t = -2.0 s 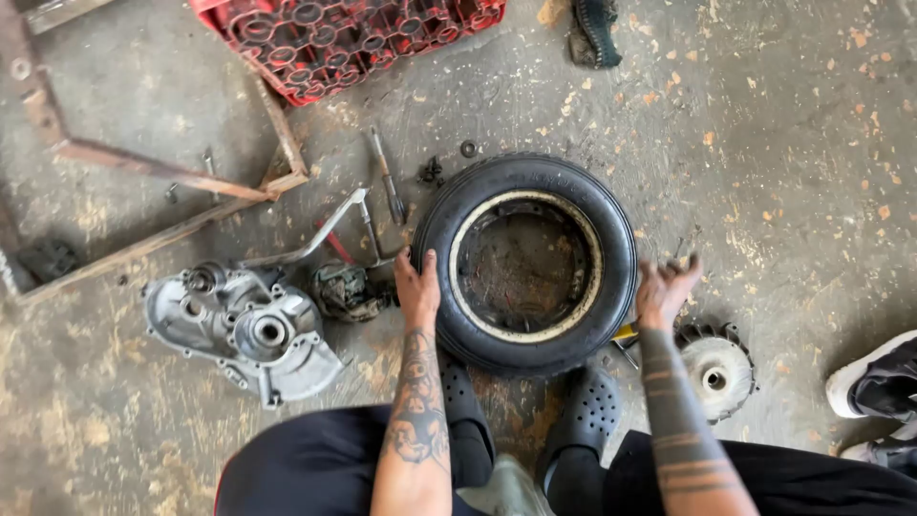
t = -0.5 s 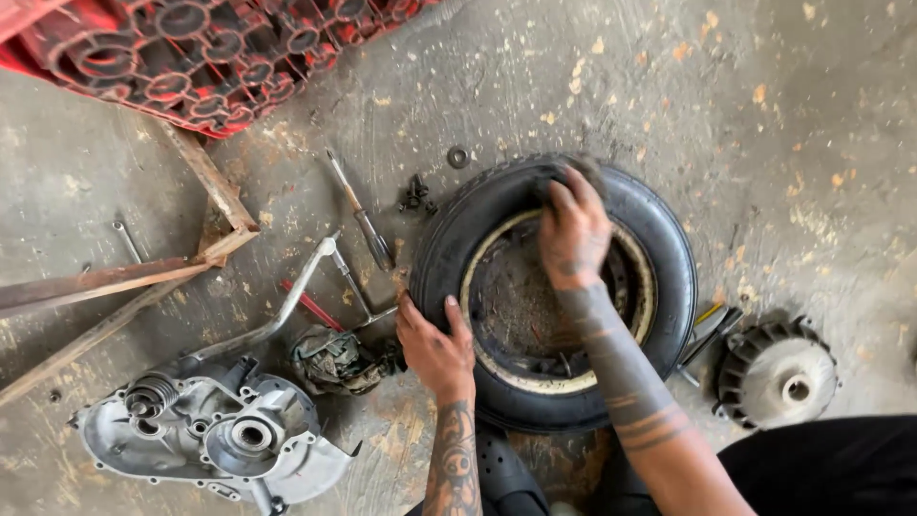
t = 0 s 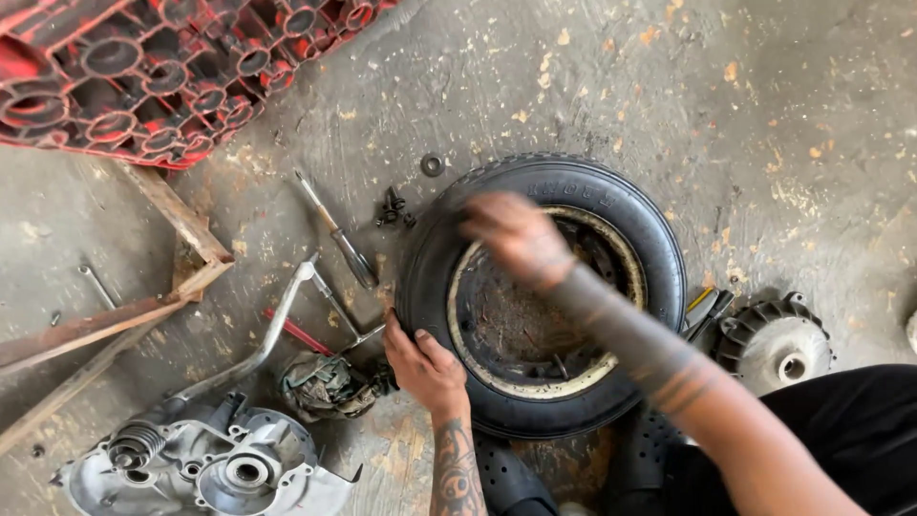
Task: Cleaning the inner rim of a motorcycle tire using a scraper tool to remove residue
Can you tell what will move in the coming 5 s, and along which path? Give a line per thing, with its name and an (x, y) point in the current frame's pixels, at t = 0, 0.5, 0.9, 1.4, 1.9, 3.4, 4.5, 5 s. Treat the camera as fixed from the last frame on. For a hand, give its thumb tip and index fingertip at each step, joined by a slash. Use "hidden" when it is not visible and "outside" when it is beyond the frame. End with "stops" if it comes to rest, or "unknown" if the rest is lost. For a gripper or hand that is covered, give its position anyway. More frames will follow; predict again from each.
black tire with cream rim: (542, 297) (532, 275) (528, 287) (524, 266) (530, 281) (538, 294) (557, 281) (546, 278)
dark cleaning rag: (467, 218) (475, 205) (529, 191) (465, 209) (519, 199) (482, 264) (471, 309) (463, 277)
left hand: (415, 333)/(391, 306) (411, 321)/(386, 294) (409, 334)/(382, 305) (406, 319)/(381, 291) (410, 329)/(381, 299) (408, 350)/(385, 317) (410, 321)/(392, 290) (418, 332)/(388, 300)
right hand: (478, 232)/(462, 225) (480, 234)/(469, 217) (535, 227)/(531, 211) (465, 235)/(460, 222) (516, 221)/(524, 209) (469, 284)/(478, 262) (483, 316)/(465, 306) (470, 291)/(469, 265)

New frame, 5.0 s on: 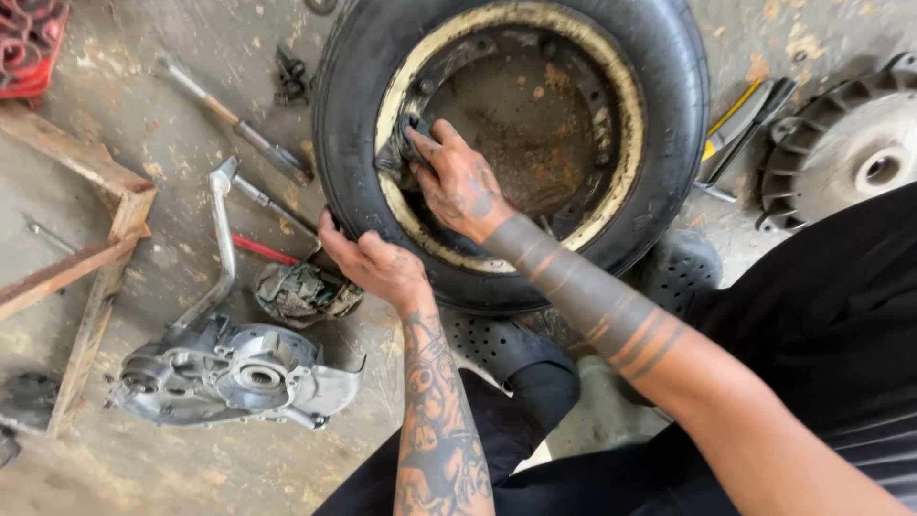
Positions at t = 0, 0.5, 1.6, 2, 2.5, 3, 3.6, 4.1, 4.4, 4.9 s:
black tire with cream rim: (510, 129) (504, 133) (510, 139) (508, 129) (498, 133) (497, 138) (492, 132) stops
dark cleaning rag: (400, 156) (393, 156) (418, 227) (449, 221) (493, 251) (439, 235) (439, 233) (448, 229) (468, 242) (427, 223)
left hand: (369, 232)/(325, 205) (368, 236)/(325, 206) (377, 238)/(336, 208) (357, 236)/(326, 211) (355, 240)/(329, 210) (352, 234)/(315, 215) (344, 235)/(310, 210) (348, 234)/(307, 210) stops
right hand: (417, 170)/(409, 137) (403, 177)/(398, 146) (435, 236)/(426, 225) (471, 228)/(465, 204) (509, 248)/(511, 249) (452, 249)/(447, 228) (455, 250)/(445, 236) (473, 243)/(443, 229) (495, 260)/(477, 250) (443, 244)/(427, 214)

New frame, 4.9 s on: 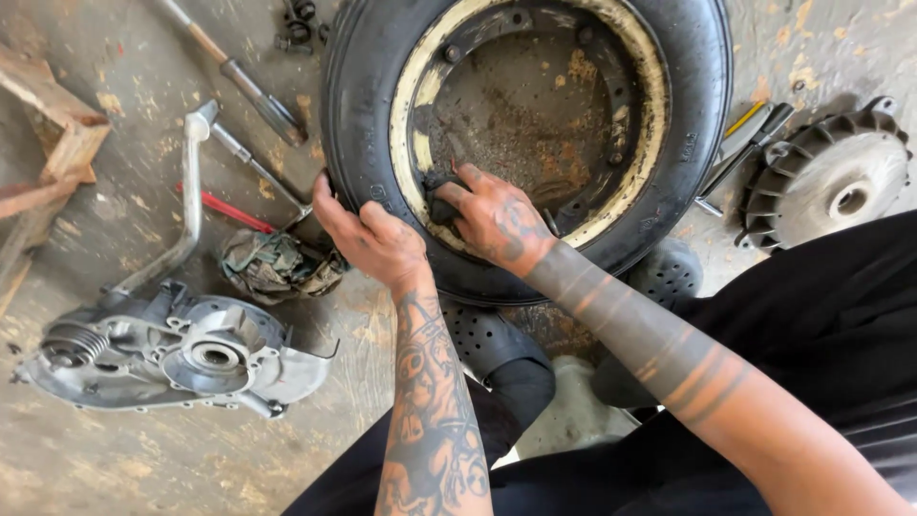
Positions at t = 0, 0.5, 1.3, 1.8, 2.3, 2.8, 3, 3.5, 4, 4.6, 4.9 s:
dark cleaning rag: (440, 201) (447, 208) (434, 198) (434, 200) (434, 122) (421, 172) (420, 145) (420, 138) (420, 134) (413, 135) (398, 114)
right hand: (454, 226)/(441, 191) (471, 219)/(456, 198) (450, 220)/(439, 190) (463, 219)/(444, 193) (448, 147)/(429, 104) (454, 196)/(422, 177) (452, 174)/(430, 160) (438, 173)/(424, 141) (430, 178)/(419, 135) (411, 189)/(406, 160) (406, 145)/(403, 100)

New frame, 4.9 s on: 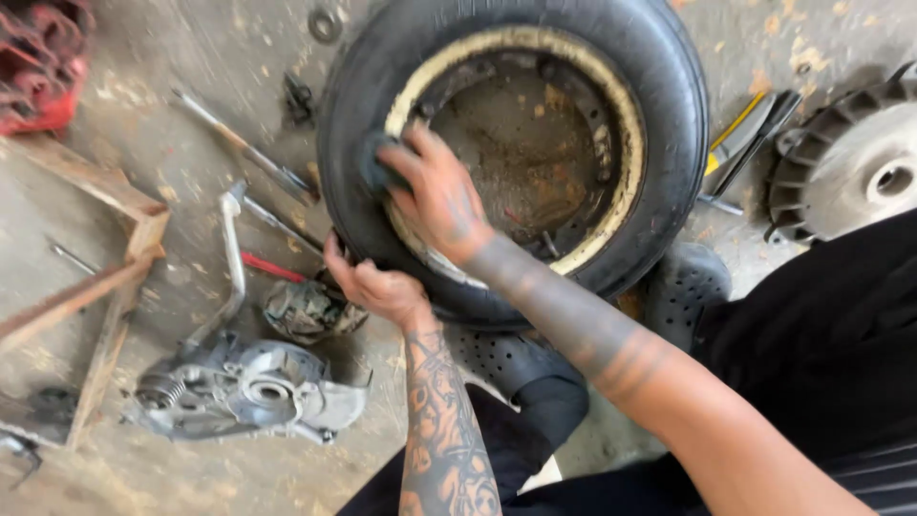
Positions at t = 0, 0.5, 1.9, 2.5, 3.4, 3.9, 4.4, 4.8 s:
black tire with cream rim: (513, 151) (501, 135) (499, 141) (493, 139) (481, 115) (463, 121) (484, 135) (489, 146)
dark cleaning rag: (380, 163) (514, 266) (491, 283) (414, 278) (348, 231) outside outside outside
left hand: (370, 252)/(329, 218) (365, 251)/(326, 215) (367, 251)/(335, 216) (369, 254)/(337, 218) (343, 256)/(334, 214) (343, 219)/(319, 214) (349, 228)/(329, 222) (350, 236)/(331, 227)
right hand: (393, 190)/(381, 150) (545, 281)/(522, 273) (516, 287)/(488, 278) (427, 277)/(409, 270) (366, 224)/(354, 220) outside outside (639, 12)/(608, 6)

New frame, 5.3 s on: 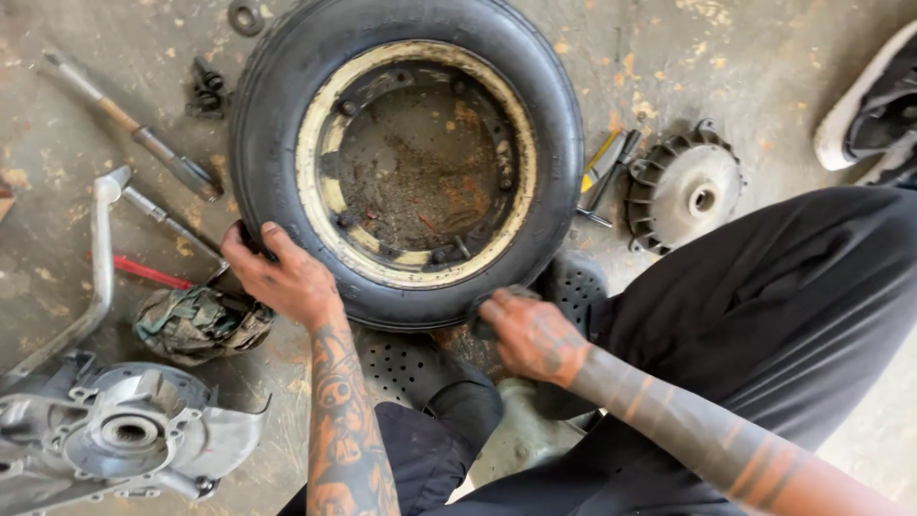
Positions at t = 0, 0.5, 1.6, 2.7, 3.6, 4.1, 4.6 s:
black tire with cream rim: (408, 158) (413, 155) (391, 159) (406, 168) (398, 160) (394, 158) (383, 158)
dark cleaning rag: (493, 315) (535, 186) (460, 68) (536, 152) (501, 212) (486, 224) (488, 239)
left hand: (268, 228)/(242, 227) (274, 230)/(267, 223) (266, 238)/(247, 232) (280, 230)/(255, 225) (278, 219)/(256, 212) (276, 224)/(250, 217) (263, 226)/(239, 218)
right hand: (505, 340)/(487, 315) (540, 215)/(543, 185) (467, 63)/(463, 56) (524, 186)/(531, 186) (522, 228)/(518, 229) (497, 249)/(496, 222) (504, 231)/(500, 214)

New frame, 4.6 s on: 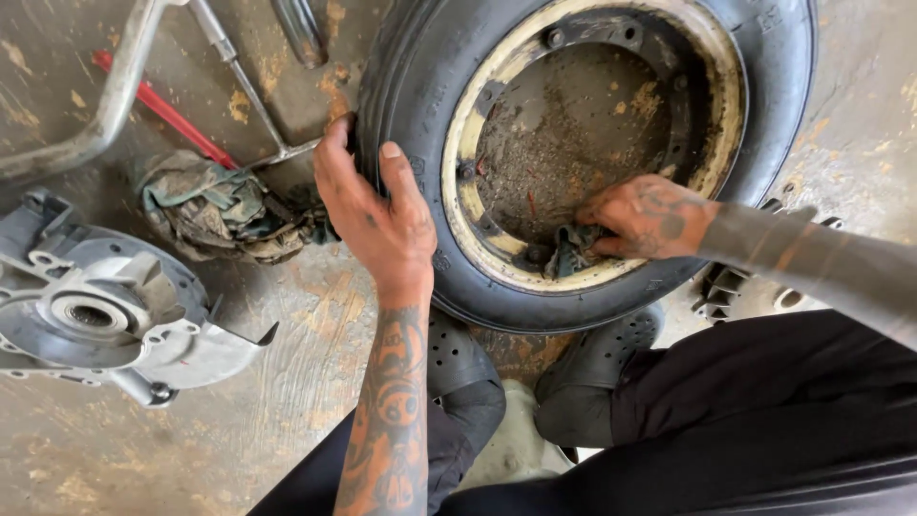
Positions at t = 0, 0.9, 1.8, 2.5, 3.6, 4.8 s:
black tire with cream rim: (585, 136) (589, 136) (591, 124) (599, 142) (614, 139) (559, 167)
dark cleaning rag: (575, 247) (514, 219) (498, 231) (511, 254) (825, 204) (820, 189)
left hand: (388, 146)/(357, 117) (379, 146)/(349, 117) (376, 133)/(360, 112) (379, 149)/(358, 126) (395, 150)/(367, 119) (375, 60)/(356, 66)
right hand: (599, 249)/(600, 225) (547, 227)/(526, 197) (530, 255)/(518, 246) (551, 278)/(544, 269) (872, 234)/(880, 193) (898, 153)/(874, 148)

